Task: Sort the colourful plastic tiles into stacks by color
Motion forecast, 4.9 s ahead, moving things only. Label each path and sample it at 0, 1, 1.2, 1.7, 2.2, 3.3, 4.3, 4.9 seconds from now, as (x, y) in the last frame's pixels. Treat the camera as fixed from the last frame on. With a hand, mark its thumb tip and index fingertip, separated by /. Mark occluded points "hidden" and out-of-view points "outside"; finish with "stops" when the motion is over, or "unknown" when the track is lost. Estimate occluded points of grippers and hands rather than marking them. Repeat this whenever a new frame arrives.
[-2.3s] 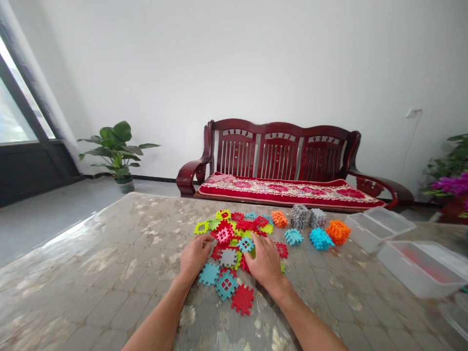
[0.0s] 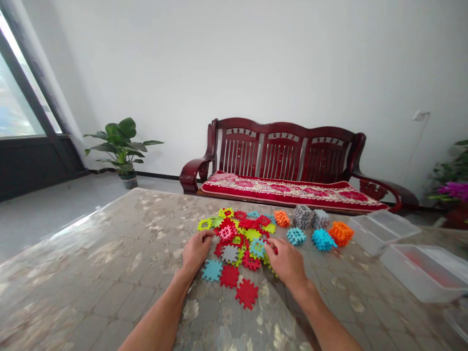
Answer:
light blue window tile: (257, 248) (296, 232) (297, 234) (296, 234) (296, 234) (296, 234) hidden hidden
solid light blue tile: (212, 270) (212, 270) (212, 270) (212, 270) (212, 268) (268, 246) (300, 229) (296, 232)
right hand: (269, 245)/(266, 243) (301, 235)/(304, 224) (302, 237)/(306, 225) (247, 260)/(241, 252) (214, 277)/(212, 264) (270, 254)/(269, 234) (301, 233)/(309, 221) (260, 226)/(259, 217)

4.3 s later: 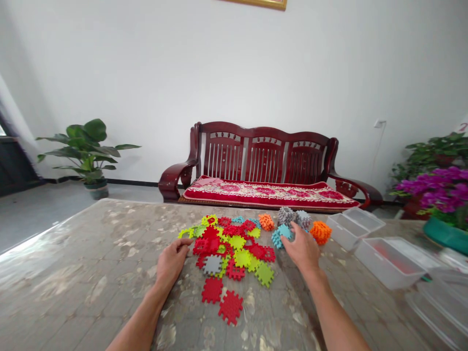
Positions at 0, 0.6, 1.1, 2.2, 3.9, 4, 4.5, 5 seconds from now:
light blue plastic tile: (238, 220) (238, 220) hidden (267, 221) (281, 235) (281, 235) (281, 235) hidden
light blue plastic tile: hidden hidden hidden (238, 220) (234, 221) (235, 222) (277, 220) (279, 227)
right hand: (285, 235)/(291, 223) (244, 232)/(243, 222) unknown

